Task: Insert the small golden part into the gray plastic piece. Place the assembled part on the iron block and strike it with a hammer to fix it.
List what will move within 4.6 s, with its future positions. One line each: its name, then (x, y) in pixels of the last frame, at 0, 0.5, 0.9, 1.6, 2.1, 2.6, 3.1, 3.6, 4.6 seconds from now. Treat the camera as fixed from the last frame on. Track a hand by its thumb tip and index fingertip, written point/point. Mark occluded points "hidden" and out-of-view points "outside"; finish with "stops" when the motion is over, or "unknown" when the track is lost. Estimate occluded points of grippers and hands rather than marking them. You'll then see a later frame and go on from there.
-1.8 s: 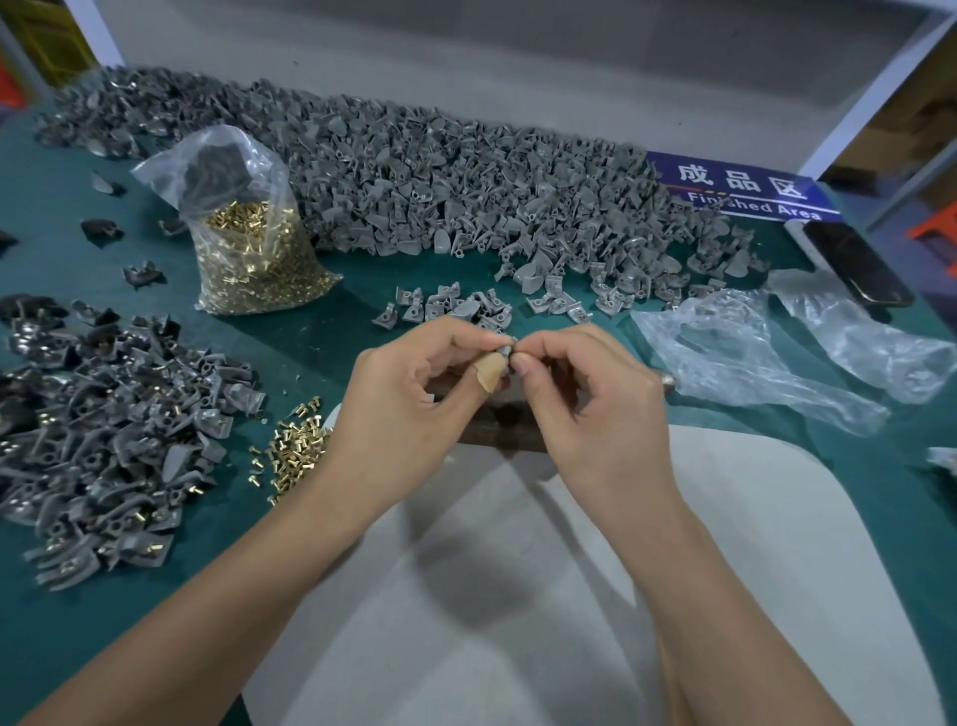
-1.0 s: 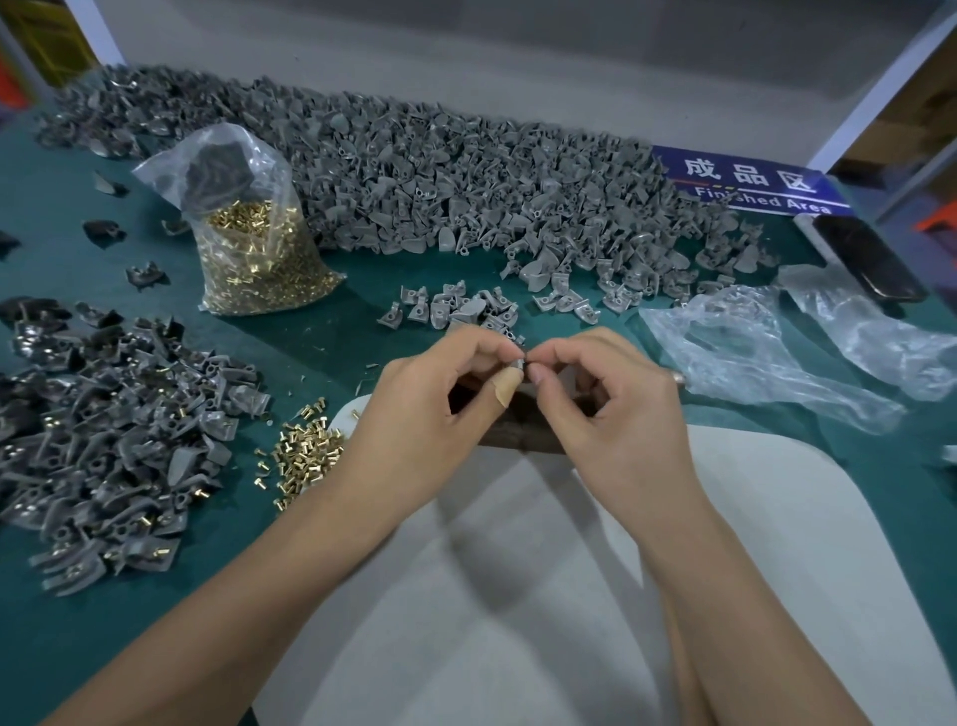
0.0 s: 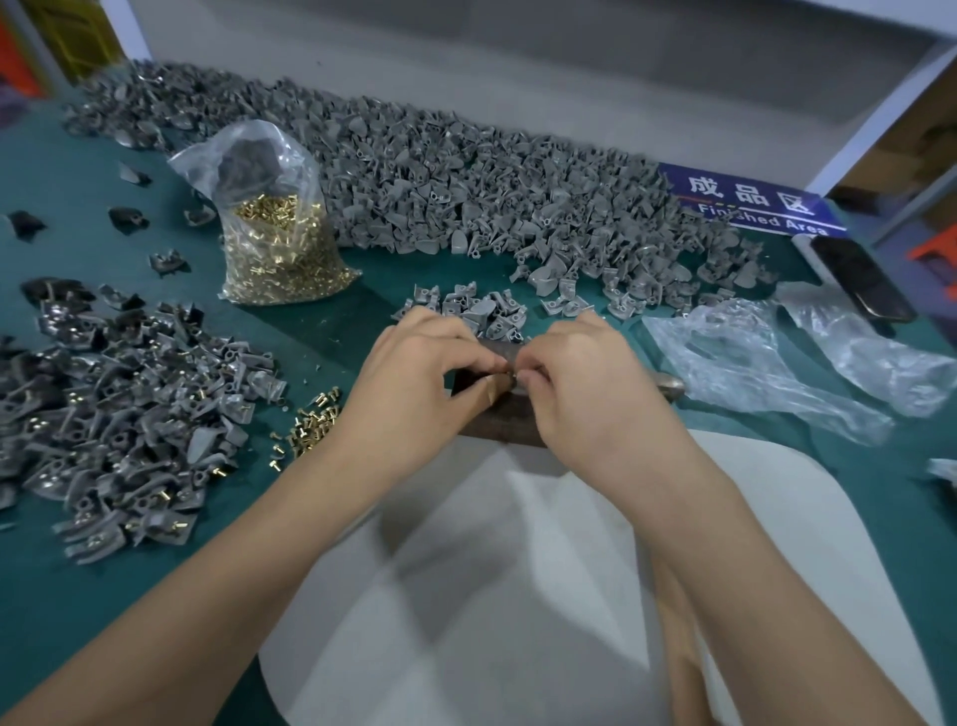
wooden-handled hammer: (667, 591) (667, 591) (715, 550) (633, 596) (636, 560) (617, 570) (612, 563) (616, 562) (612, 545)
right hand: (527, 371)/(514, 380) (589, 381)/(584, 355) (677, 475)/(676, 502) (606, 457)/(588, 506) (627, 463)/(570, 463) (613, 477)/(556, 437) (595, 467)/(553, 436) (602, 477)/(553, 476) (609, 478)/(560, 455)

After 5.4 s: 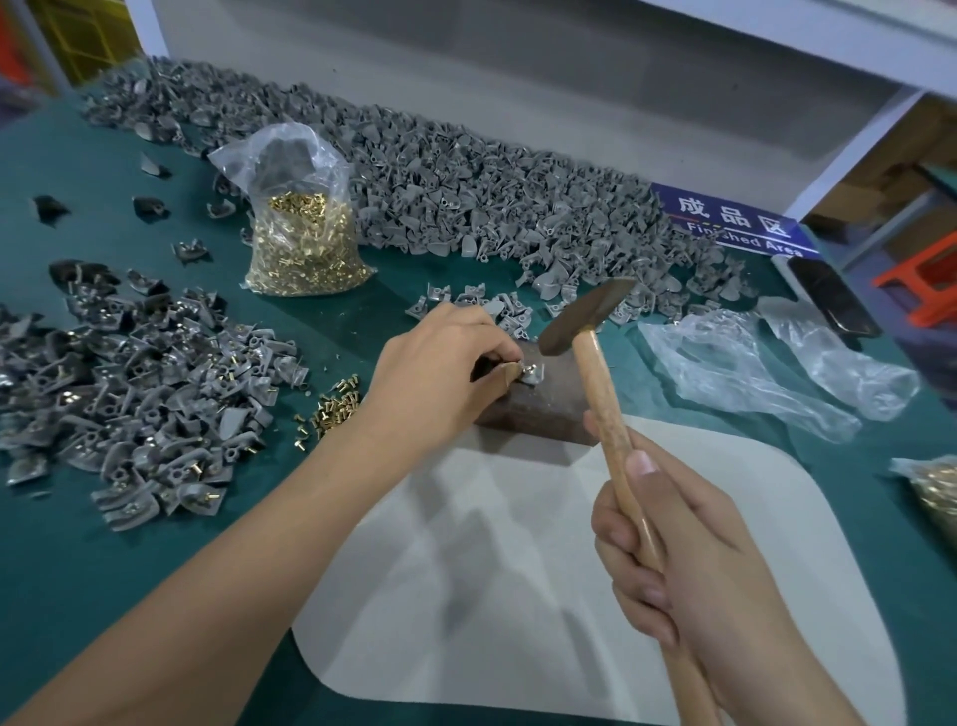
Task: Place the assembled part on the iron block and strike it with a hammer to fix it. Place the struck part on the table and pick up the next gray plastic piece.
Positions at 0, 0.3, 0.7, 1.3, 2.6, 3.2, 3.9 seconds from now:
wooden-handled hammer: (631, 497) (625, 503) (648, 486) (654, 515) (607, 537) stops
left hand: (516, 361)/(520, 360) (515, 362)/(519, 359) (516, 361)/(519, 356) (516, 361)/(520, 359) (179, 357)/(185, 354) (157, 375)/(155, 368) (420, 313)/(413, 325)
right hand: (629, 453)/(571, 427) (625, 440)/(573, 433) (635, 433)/(586, 424) (625, 445)/(580, 447) (400, 404)/(391, 402) (357, 363)/(343, 353) (539, 312)/(547, 312)

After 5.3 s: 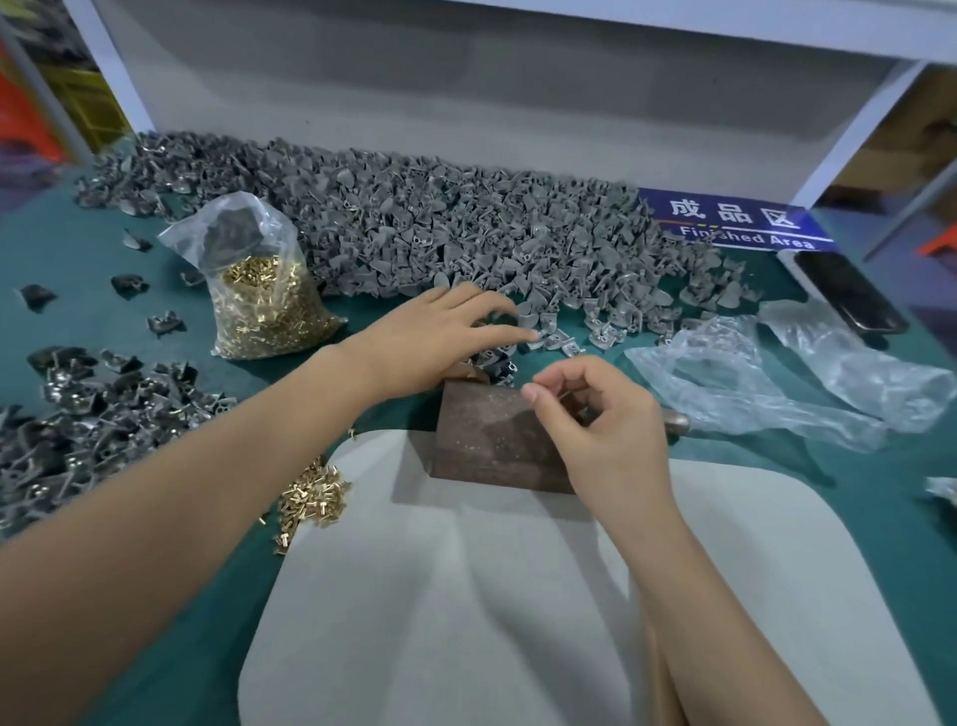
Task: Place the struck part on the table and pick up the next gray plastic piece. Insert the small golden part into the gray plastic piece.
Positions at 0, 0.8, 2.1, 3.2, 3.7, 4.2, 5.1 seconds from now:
gray plastic piece: hidden (495, 314) (497, 392) (505, 394) stops
left hand: (468, 362)/(533, 322) (487, 324)/(492, 310) (489, 402)/(489, 386) (498, 405)/(507, 381) (499, 405)/(504, 386) (496, 395)/(502, 379) (502, 401)/(509, 381)
right hand: (530, 386)/(537, 388) (538, 381)/(541, 371) (517, 392)/(508, 383) (527, 397)/(518, 390) stops

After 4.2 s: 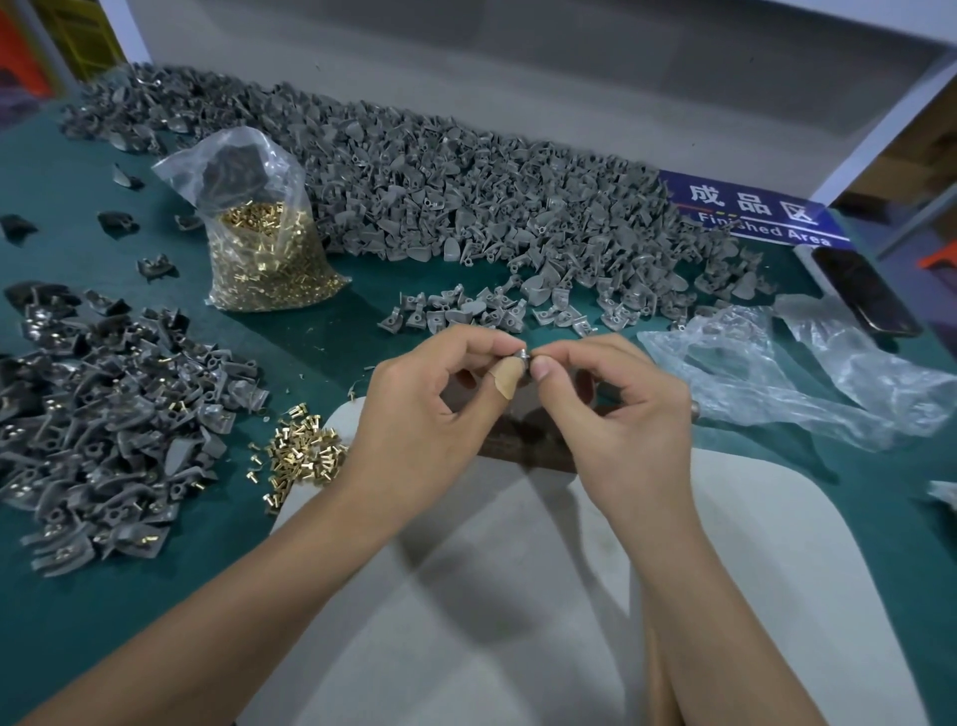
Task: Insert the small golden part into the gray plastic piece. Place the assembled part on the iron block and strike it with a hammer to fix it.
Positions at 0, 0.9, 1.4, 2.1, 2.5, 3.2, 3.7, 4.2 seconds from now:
wooden-handled hammer: (655, 651) (655, 651) (655, 651) (665, 594) (717, 605) (630, 586) (617, 593) (592, 584)
gray plastic piece: (523, 356) (526, 364) (522, 367) (518, 396) stops
small golden rivet: (529, 358) (530, 364) (526, 365) (517, 389) stops
left hand: (512, 363)/(520, 346) (516, 371)/(526, 350) (517, 374)/(524, 358) (509, 385)/(510, 378) (502, 386)/(500, 378) stops
right hand: (539, 366)/(534, 362) (542, 375)/(533, 368) (537, 381)/(532, 360) (628, 505)/(660, 507) (680, 481)/(637, 474) (612, 474)/(568, 429) (601, 480)/(551, 440) (595, 484)/(558, 427)

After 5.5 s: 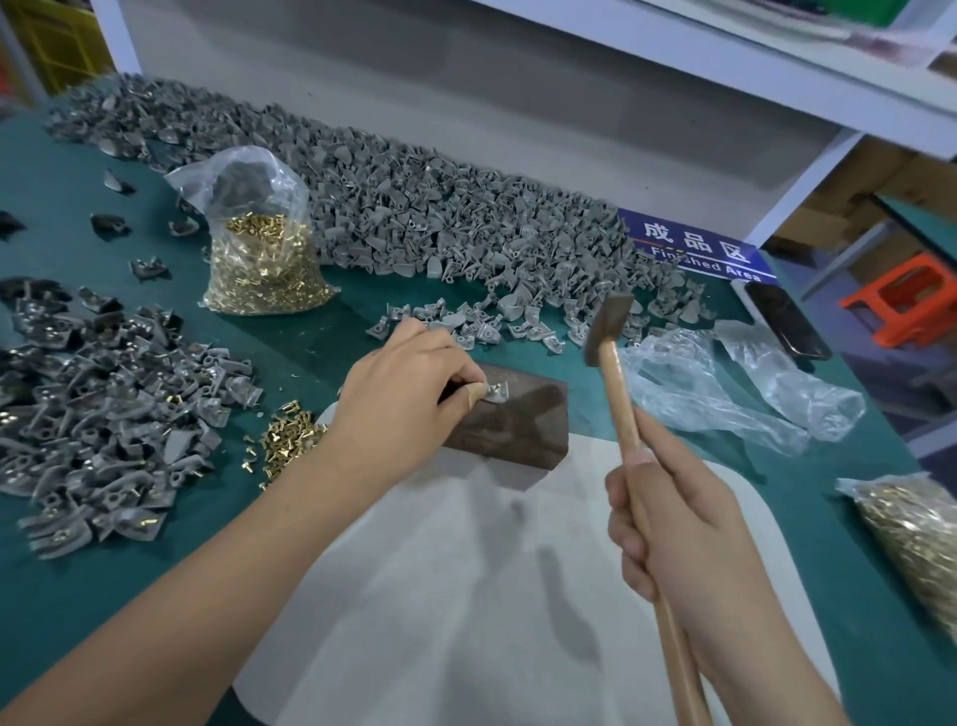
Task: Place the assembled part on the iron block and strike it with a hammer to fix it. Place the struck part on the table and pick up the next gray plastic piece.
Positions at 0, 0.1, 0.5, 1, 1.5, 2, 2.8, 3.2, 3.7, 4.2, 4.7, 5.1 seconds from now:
wooden-handled hammer: (644, 501) (650, 523) (630, 526) (625, 497) stops
gray plastic piece: hidden hidden hidden hidden hidden hidden (377, 320) (379, 326) (338, 310) (282, 288) (287, 291) (292, 293)
left hand: (483, 384)/(480, 382) (483, 384)/(482, 382) (462, 383)/(464, 397) (135, 418)/(130, 416) (123, 401)/(123, 400) (177, 404)/(179, 399) (367, 331)/(368, 340) (392, 320)/(379, 303) (330, 267)/(320, 261) (268, 263)/(273, 256) (270, 263)/(280, 258) (315, 296)/(321, 271)
right hand: (629, 456)/(613, 402) (631, 466)/(617, 417) (604, 469)/(620, 454) (326, 457)/(315, 458) (286, 415)/(278, 413) (248, 435)/(258, 437) (414, 385)/(411, 375) (475, 366)/(473, 357) (426, 386)/(414, 384) (337, 376)/(334, 367) (330, 383)/(352, 389) (363, 350)/(365, 361)

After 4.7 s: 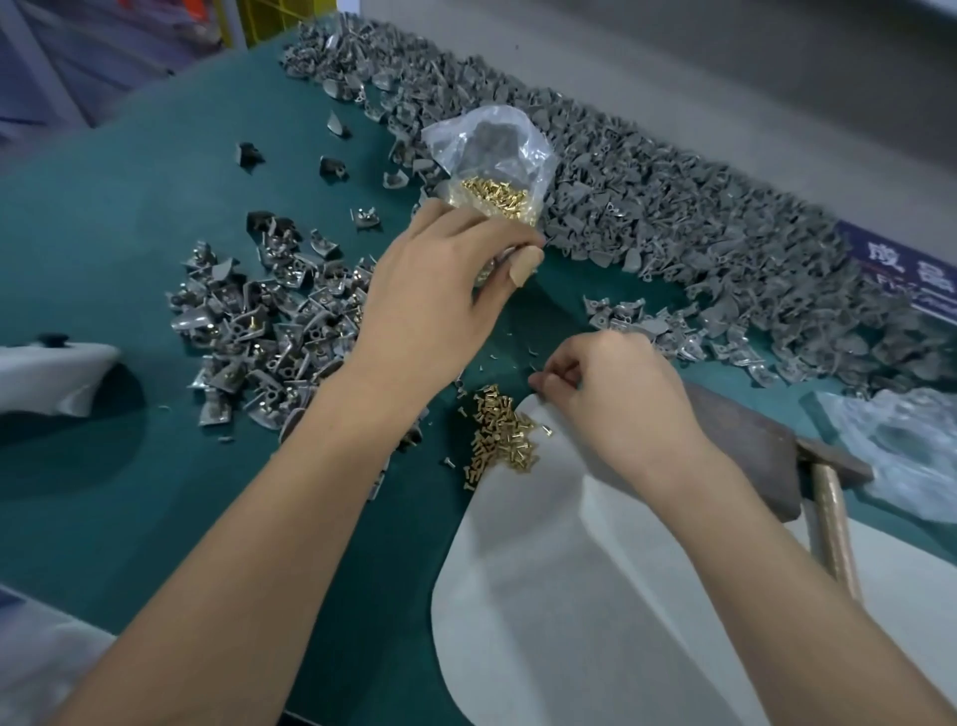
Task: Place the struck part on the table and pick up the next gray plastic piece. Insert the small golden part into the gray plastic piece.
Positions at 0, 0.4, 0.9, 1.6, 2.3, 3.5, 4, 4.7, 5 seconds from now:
wooden-handled hammer: (839, 554) (839, 554) (839, 554) (839, 554) (839, 554) (839, 554) (839, 554) outside (919, 663)
gray plastic piece: (537, 276) (541, 279) (678, 337) (762, 397) (755, 406) (759, 413) (773, 437) (732, 440) (730, 439)
small golden rivet: (534, 376) hidden hidden (766, 399) (745, 404) (750, 409) (760, 427) (723, 431) (722, 430)
left hand: (530, 243)/(528, 237) (562, 286)/(570, 258) (676, 351)/(686, 324) (729, 393)/(745, 380) (737, 416)/(746, 399) (740, 416)/(759, 402) (752, 426)/(765, 418) (713, 429)/(712, 423) (713, 427)/(712, 415)
right hand: (530, 373)/(548, 382) (580, 348)/(580, 360) (729, 383)/(732, 373) (777, 398)/(793, 391) (757, 412)/(758, 407) (754, 422)/(755, 416) (851, 465)/(837, 470) (923, 560)/(862, 532) (872, 543)/(823, 520)

